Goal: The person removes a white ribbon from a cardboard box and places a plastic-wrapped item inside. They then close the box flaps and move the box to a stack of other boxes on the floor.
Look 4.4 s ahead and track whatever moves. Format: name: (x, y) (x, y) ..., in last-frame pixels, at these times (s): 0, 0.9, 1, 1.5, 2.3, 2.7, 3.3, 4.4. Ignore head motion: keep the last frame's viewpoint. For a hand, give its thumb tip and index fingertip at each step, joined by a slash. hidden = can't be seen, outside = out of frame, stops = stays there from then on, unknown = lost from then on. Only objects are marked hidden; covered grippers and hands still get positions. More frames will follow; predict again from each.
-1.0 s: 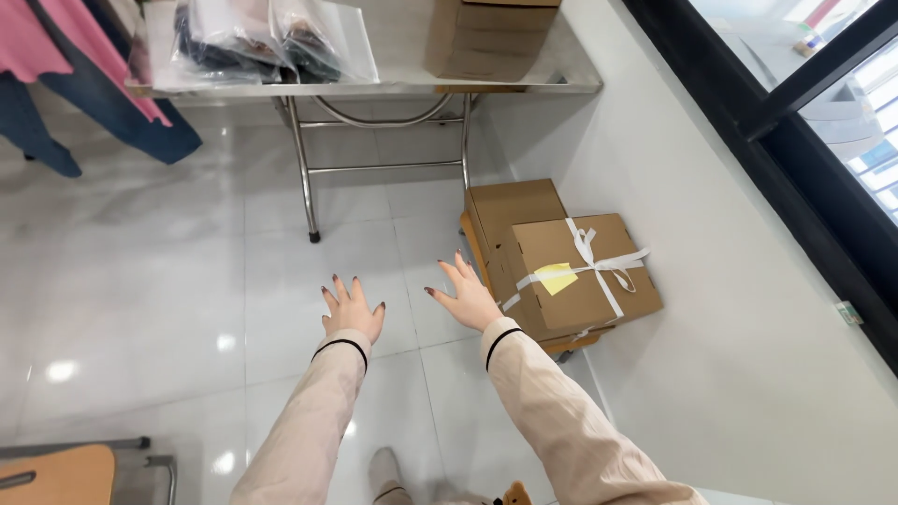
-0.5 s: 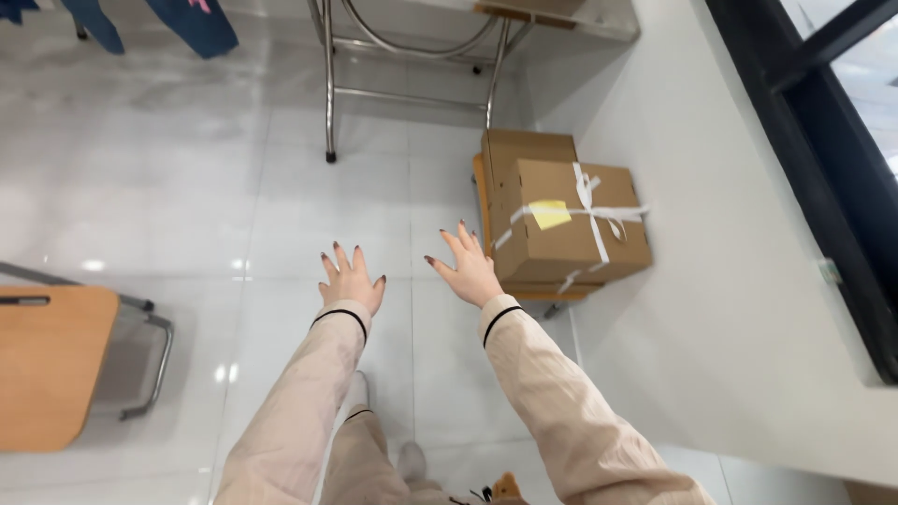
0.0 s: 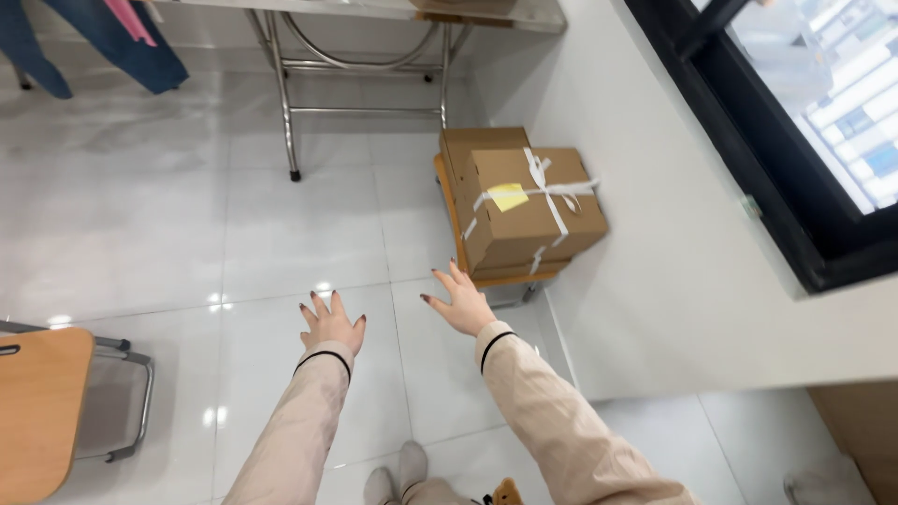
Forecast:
cardboard box with white ribbon and yellow note: (537, 196) (537, 196) (537, 196) (537, 196) (534, 187) (536, 182) (547, 213) (624, 299)
left hand: (361, 317)/(334, 296) (498, 311)/(471, 291) (520, 310)/(492, 290) (519, 265)/(491, 251) (502, 220)/(474, 235) (504, 213)/(479, 229) (512, 246)/(485, 252) (566, 353)/(539, 359)
right hand: (424, 298)/(433, 273) (595, 290)/(602, 273) (618, 282)/(625, 266) (617, 233)/(628, 225) (584, 193)/(598, 202) (584, 182)/(596, 198) (605, 221)/(602, 230) (718, 313)/(698, 307)

